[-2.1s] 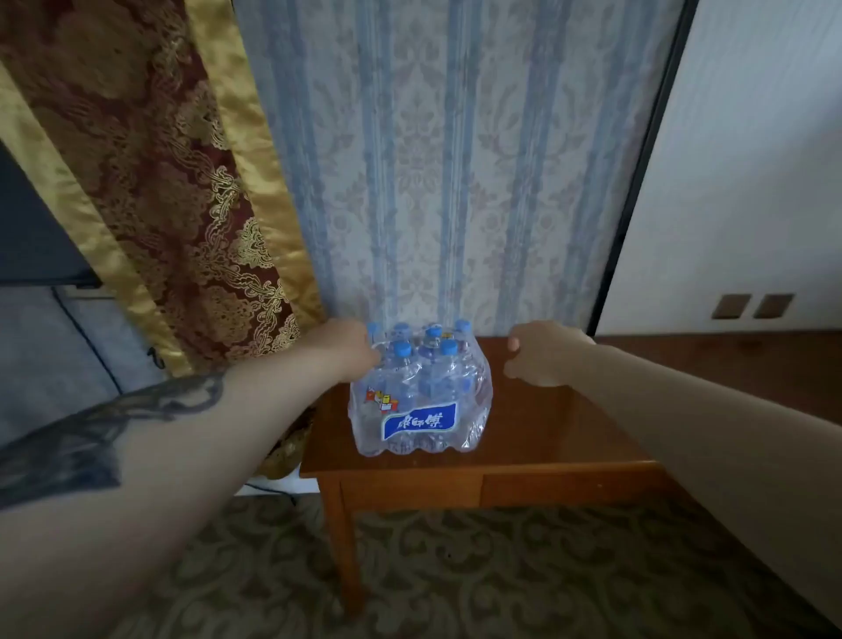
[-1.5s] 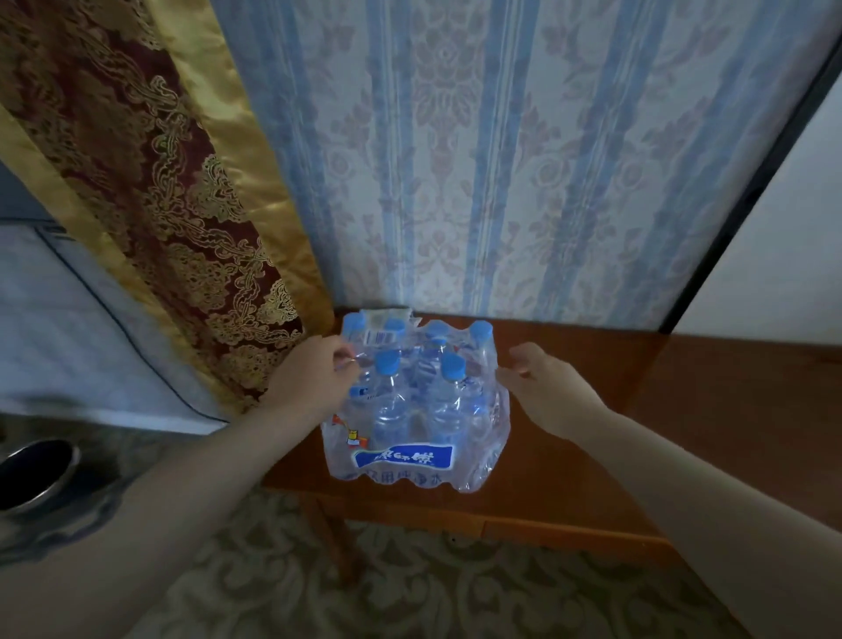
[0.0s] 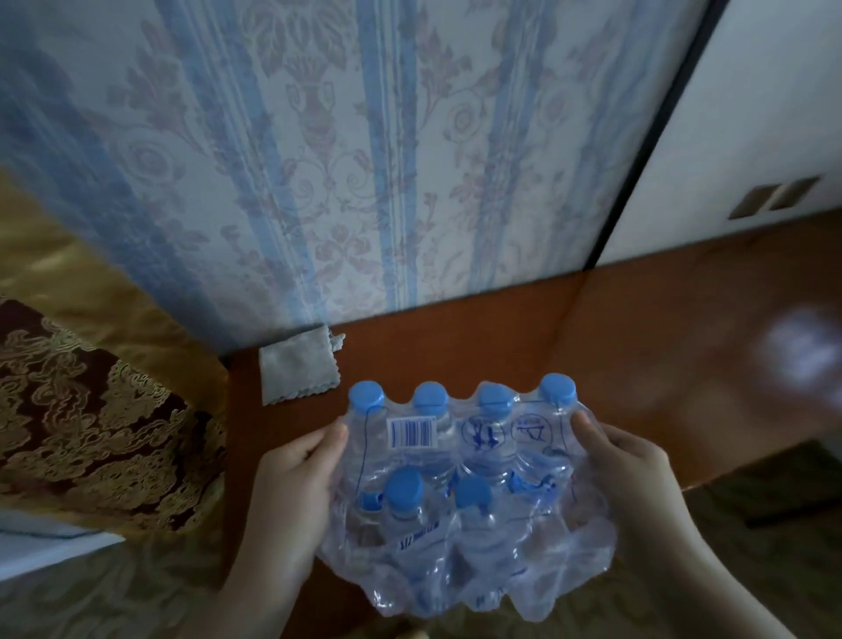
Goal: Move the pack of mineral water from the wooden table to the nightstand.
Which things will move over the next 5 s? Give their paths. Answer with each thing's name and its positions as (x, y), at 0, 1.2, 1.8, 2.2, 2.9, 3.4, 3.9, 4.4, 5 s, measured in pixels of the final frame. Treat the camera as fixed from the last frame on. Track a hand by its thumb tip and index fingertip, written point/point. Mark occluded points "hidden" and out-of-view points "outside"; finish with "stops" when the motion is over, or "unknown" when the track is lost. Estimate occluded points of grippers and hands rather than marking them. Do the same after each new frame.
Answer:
plastic-wrapped pack of water bottles: (464, 498) outside hidden hidden hidden hidden hidden hidden hidden
water bottle with blue cap: (408, 530) outside hidden hidden hidden hidden hidden hidden hidden
water bottle with blue cap: (474, 534) outside hidden hidden hidden hidden hidden hidden hidden

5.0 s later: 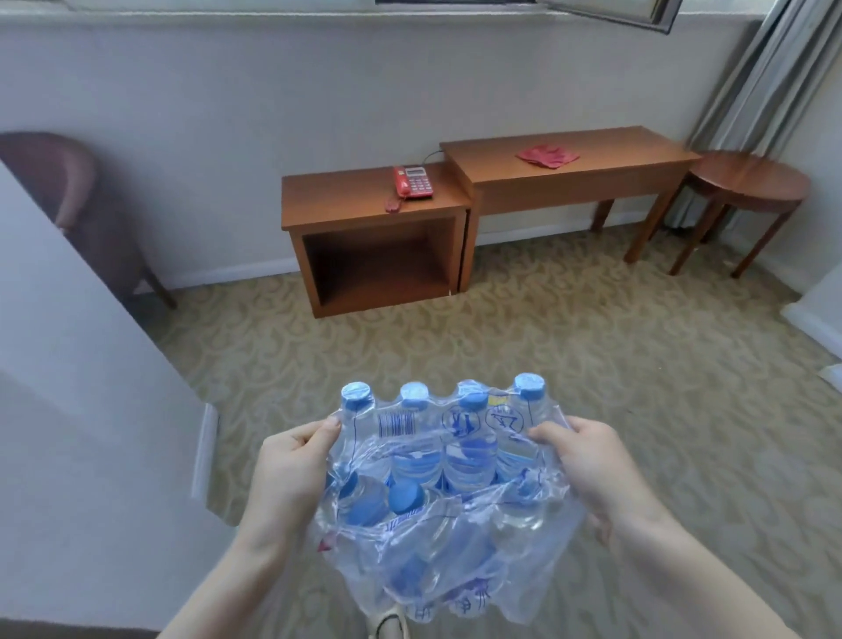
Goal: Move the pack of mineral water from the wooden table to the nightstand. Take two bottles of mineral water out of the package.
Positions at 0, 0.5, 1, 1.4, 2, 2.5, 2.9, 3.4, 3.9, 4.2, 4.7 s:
plastic-wrapped pack of water bottles: (443, 498) (386, 264) (390, 174) (355, 145) (328, 126) (318, 123) (314, 129) stops
water bottle with blue cap: (362, 505) (335, 296) (355, 214) (328, 182) (305, 155) (300, 149) (297, 152) (298, 160) (298, 161) (298, 157) (303, 163)
water bottle with blue cap: (409, 532) (366, 311) (381, 219) (349, 183) (323, 157) (314, 151) (311, 154) (312, 163) (311, 164) (311, 161) (312, 170)
left hand: (340, 416)/(360, 430) (322, 248)/(334, 262) (335, 185)/(337, 191) (312, 162)/(313, 164) (292, 145)/(301, 141) (286, 140)/(291, 140) (287, 145)/(291, 148) (289, 150)/(291, 154) (290, 149)/(290, 160) stops
right hand: (528, 439)/(523, 446) (455, 272)/(449, 269) (434, 183)/(431, 191) (395, 160)/(392, 166) (363, 143)/(357, 138) (350, 134)/(342, 131) (344, 136)/(336, 130) (346, 146)/(344, 147) (345, 147)/(346, 152) (344, 144)/(348, 138) (321, 163)/(309, 171)

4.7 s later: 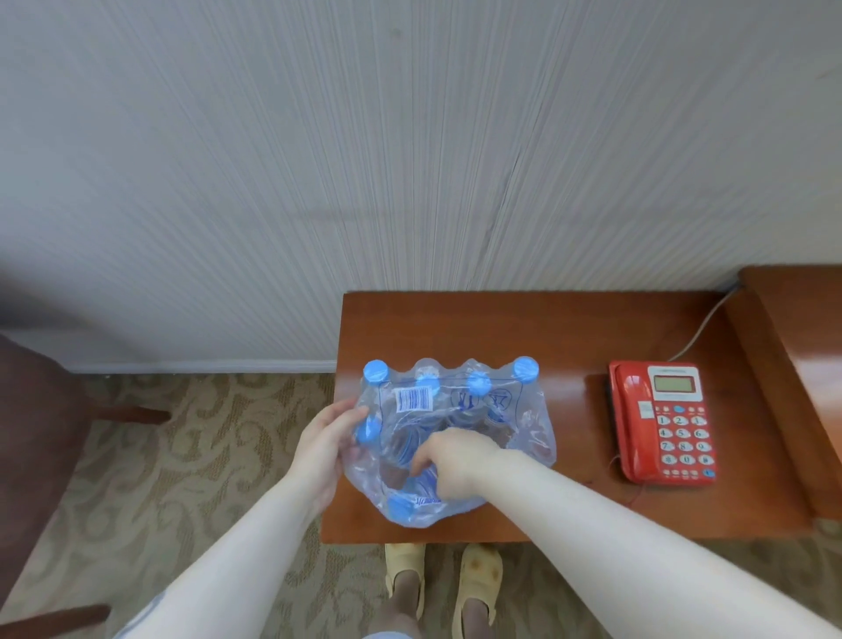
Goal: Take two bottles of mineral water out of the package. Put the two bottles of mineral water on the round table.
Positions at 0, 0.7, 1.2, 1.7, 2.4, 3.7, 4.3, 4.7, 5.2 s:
water bottle with blue cap: (396, 439) (400, 448) (416, 459) (417, 463) (450, 469) (446, 454) (642, 398) outside hidden
water bottle with blue cap: (418, 491) (453, 461) (478, 466) (479, 474) (498, 472) (508, 447) (762, 434) outside hidden
left hand: (367, 412)/(364, 404) (363, 414)/(344, 396) (397, 466)/(360, 405) (427, 466)/(344, 388) (458, 457)/(445, 440) (484, 416)/(426, 413) (751, 338)/(647, 301) outside unknown
right hand: (450, 474)/(408, 465) (449, 470)/(453, 433) (480, 463)/(462, 424) (423, 459)/(414, 426) (491, 474)/(493, 438) (487, 413)/(539, 415) (765, 353)/outside outside unknown

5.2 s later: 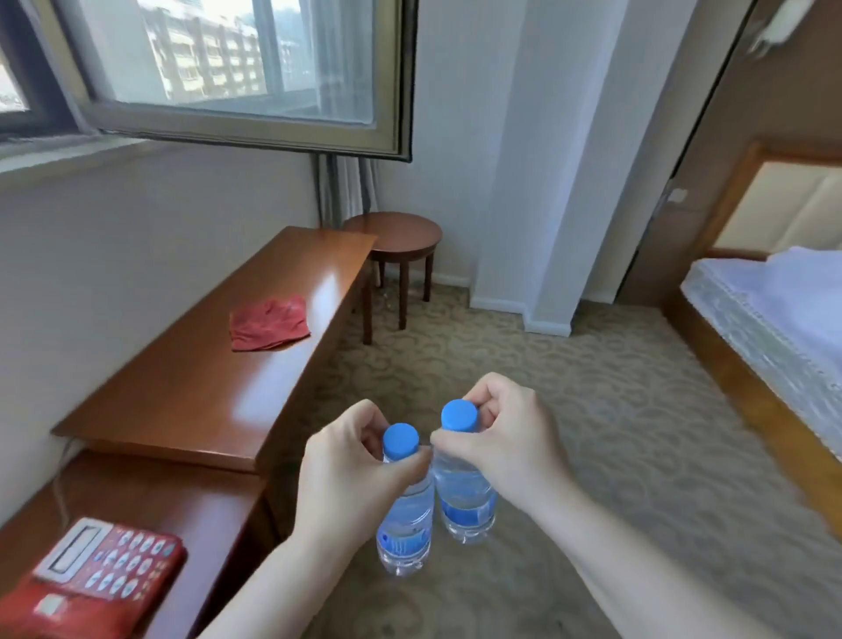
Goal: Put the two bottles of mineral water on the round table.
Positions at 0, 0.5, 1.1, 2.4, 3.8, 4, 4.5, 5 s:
water bottle with blue cap: (404, 507) (569, 415) (625, 286) (526, 197) (397, 175) (381, 178) (362, 192) (361, 190)
water bottle with blue cap: (464, 480) (632, 407) (667, 291) (545, 196) (407, 173) (391, 176) (369, 190) (367, 190)
left hand: (429, 454)/(378, 455) (583, 380)/(551, 374) (632, 273)/(611, 266) (525, 190)/(516, 190) (395, 173)/(391, 172) (380, 174)/(374, 174) (361, 187)/(355, 187) (363, 184)/(353, 186)
right hand: (435, 441)/(463, 422) (617, 376)/(635, 371) (659, 274)/(674, 271) (534, 191)/(540, 186) (404, 172)/(406, 169) (388, 174)/(389, 171) (366, 185)/(367, 184) (363, 185)/(363, 184)

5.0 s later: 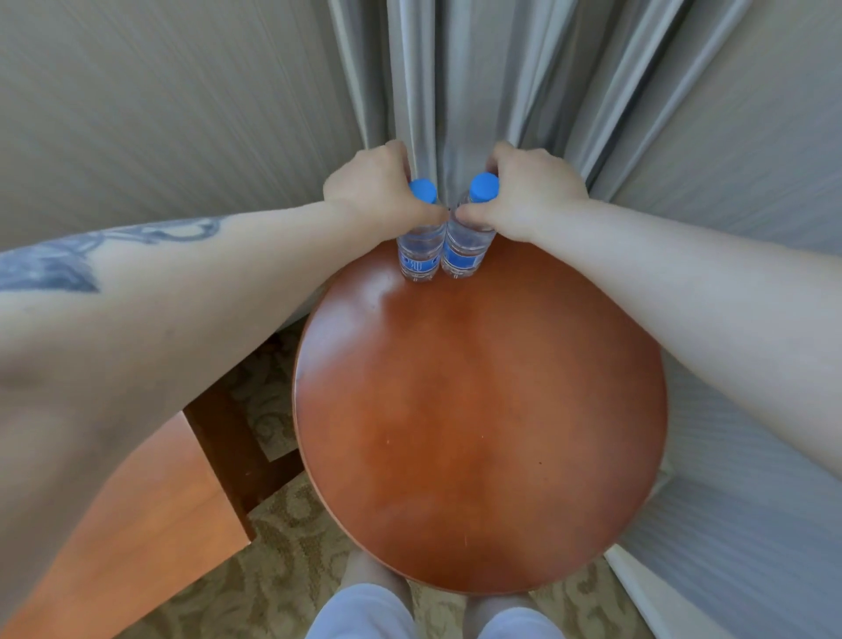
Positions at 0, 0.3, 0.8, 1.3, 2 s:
left hand: (451, 211)/(407, 188) (449, 200)/(409, 189) (445, 210)/(422, 180) (436, 208)/(422, 184) (433, 213)/(427, 186)
right hand: (458, 207)/(493, 176) (463, 210)/(503, 197) (453, 205)/(490, 185) (470, 213)/(483, 196) (483, 215)/(500, 208)

